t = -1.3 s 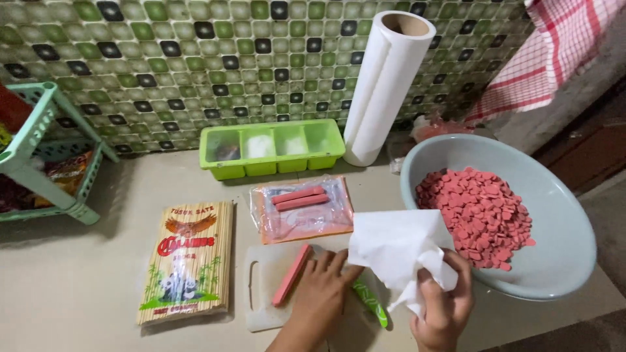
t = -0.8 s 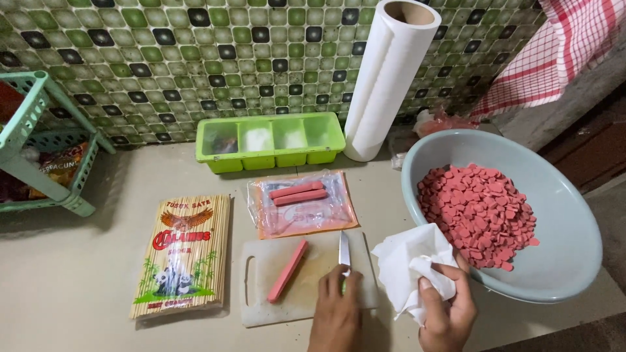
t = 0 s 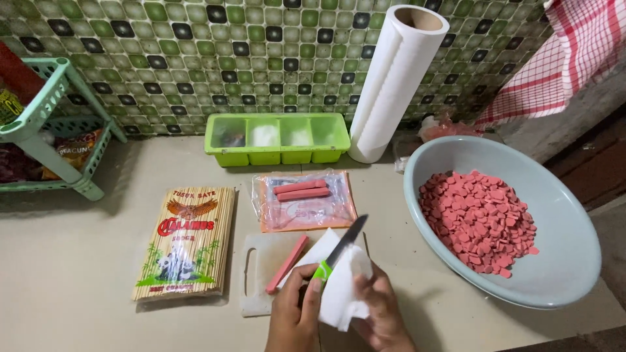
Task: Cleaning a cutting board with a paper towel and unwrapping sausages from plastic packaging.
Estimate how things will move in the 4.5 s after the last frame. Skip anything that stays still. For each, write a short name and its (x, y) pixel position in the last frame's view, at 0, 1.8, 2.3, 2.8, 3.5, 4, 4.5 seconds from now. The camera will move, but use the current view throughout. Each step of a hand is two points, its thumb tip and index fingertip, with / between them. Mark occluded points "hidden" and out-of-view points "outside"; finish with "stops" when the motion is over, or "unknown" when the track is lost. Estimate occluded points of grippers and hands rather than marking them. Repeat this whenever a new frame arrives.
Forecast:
white paper towel sheet: (340, 279) (343, 268) (326, 280) (335, 276) (362, 230) (345, 267) (371, 286)
green-handled knife: (332, 260) hidden (303, 278) (322, 304) (290, 342) (279, 301) (305, 242)
right hand: (355, 278)/(341, 259) (373, 247)/(359, 251) (346, 278)/(329, 271) (334, 267)/(336, 268) (369, 210)/(374, 211) (355, 251)/(355, 250) (383, 274)/(379, 272)

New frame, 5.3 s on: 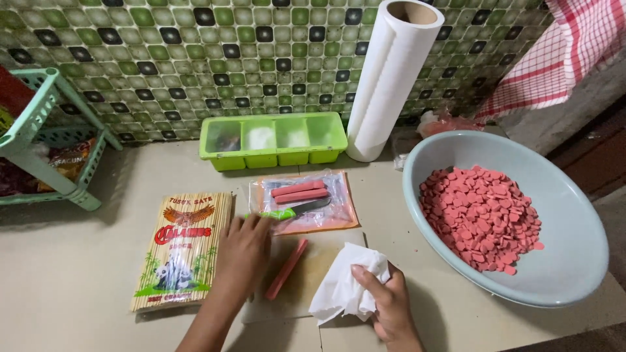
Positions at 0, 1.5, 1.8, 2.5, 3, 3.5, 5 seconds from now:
white paper towel sheet: (347, 284) (302, 296) (327, 301) (281, 317) (286, 336) (286, 303) (297, 324)
pink sausage: (287, 269) (285, 236) (281, 229) (303, 213) (285, 202) (317, 202) (281, 206)
left hand: (262, 238)/(275, 222) (294, 262)/(300, 250) (291, 253)/(289, 242) (298, 233)/(295, 221) (291, 225)/(292, 215) (306, 220)/(301, 208) (211, 222)/(211, 204)
right hand: (355, 269)/(355, 267) (301, 315)/(292, 289) (318, 324)/(311, 295) outside/(257, 329) outside/(278, 348) (272, 336)/(258, 327) (309, 345)/(284, 332)

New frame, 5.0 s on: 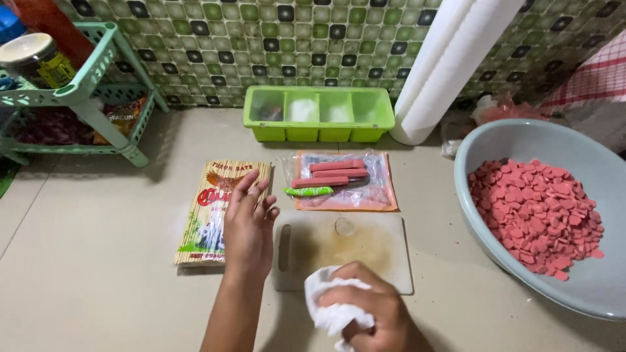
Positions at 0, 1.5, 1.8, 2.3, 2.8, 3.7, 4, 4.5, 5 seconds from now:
white paper towel sheet: (335, 303) (367, 221) (324, 239) (314, 267) (340, 332) (513, 315) (503, 309) (490, 308) (385, 310)
left hand: (254, 193)/(254, 176) (282, 261)/(273, 258) (276, 253)/(274, 257) (286, 248)/(281, 246) (283, 253)/(278, 244) (272, 260)/(281, 241) (364, 306)/(376, 286) (430, 303)/(444, 290) (318, 307)/(331, 293)
right hand: (345, 325)/(322, 310) (374, 236)/(365, 220) (342, 260)/(323, 240) (337, 290)/(313, 270) (356, 347)/(340, 326) (513, 323)/(518, 305) (502, 318)/(506, 300) (491, 320)/(491, 302) (387, 330)/(385, 305)

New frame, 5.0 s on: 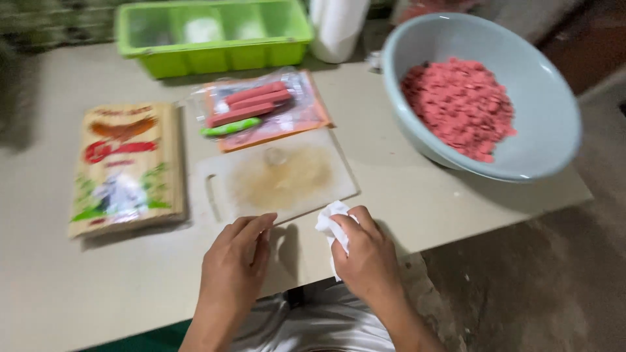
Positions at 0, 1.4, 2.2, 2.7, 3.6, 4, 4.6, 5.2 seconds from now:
white paper towel sheet: (335, 225) (401, 157) (356, 121) (374, 167) (296, 236) (206, 242) outside (322, 157)
left hand: (262, 237)/(274, 219) (236, 245)/(231, 215) (322, 173)/(328, 155) (319, 171)/(323, 160) (205, 240)/(231, 201) (80, 329)/(91, 287) outside (208, 217)/(222, 198)
right hand: (339, 243)/(333, 220) (401, 175)/(391, 148) (365, 136)/(351, 124) (381, 191)/(360, 177) (286, 264)/(273, 235) (207, 273)/(183, 249) outside (316, 175)/(305, 164)

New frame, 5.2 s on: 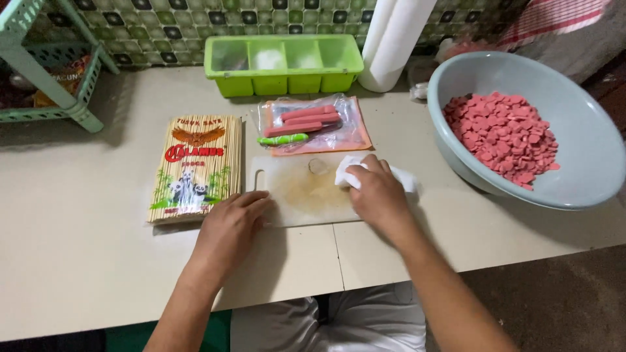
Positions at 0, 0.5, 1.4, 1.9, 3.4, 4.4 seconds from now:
white paper towel sheet: (364, 173) (288, 257) (410, 155) (417, 224) (391, 143) (416, 224)
left hand: (258, 217)/(271, 202) (250, 221)/(268, 204) (274, 239)/(267, 208) (259, 242)/(266, 208) (367, 164)/(374, 150) (244, 195)/(257, 167)
right hand: (357, 189)/(347, 178) (271, 295)/(267, 270) (423, 178)/(407, 159) (425, 257)/(407, 233) (399, 164)/(383, 148) (431, 248)/(413, 215)

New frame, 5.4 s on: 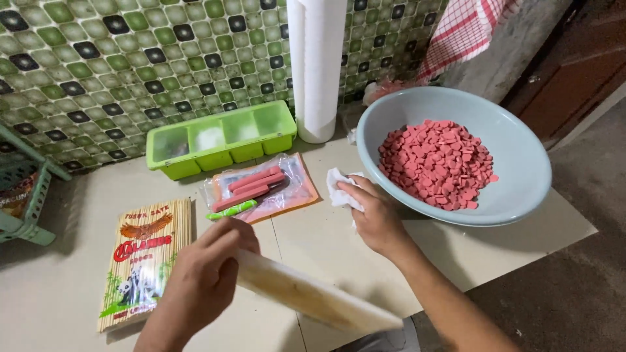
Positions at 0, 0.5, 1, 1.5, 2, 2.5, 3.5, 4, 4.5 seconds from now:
white paper towel sheet: (343, 190) (329, 207) (251, 315) outside (297, 229) (253, 243) (355, 249) (421, 254) (423, 242)
stained white cutting board: (311, 293) (265, 340) outside outside outside (243, 351) (261, 316) (268, 302) (308, 275)
left hand: (223, 259)/(253, 255) (210, 304)/(242, 307) outside outside (145, 351)/(182, 335) (153, 328)/(189, 306) outside (189, 304)/(204, 277) (242, 267)/(260, 247)
right hand: (355, 205)/(339, 183) (343, 227)/(327, 208) (284, 343)/(246, 320) outside (312, 243)/(300, 216) (272, 261)/(248, 238) unknown

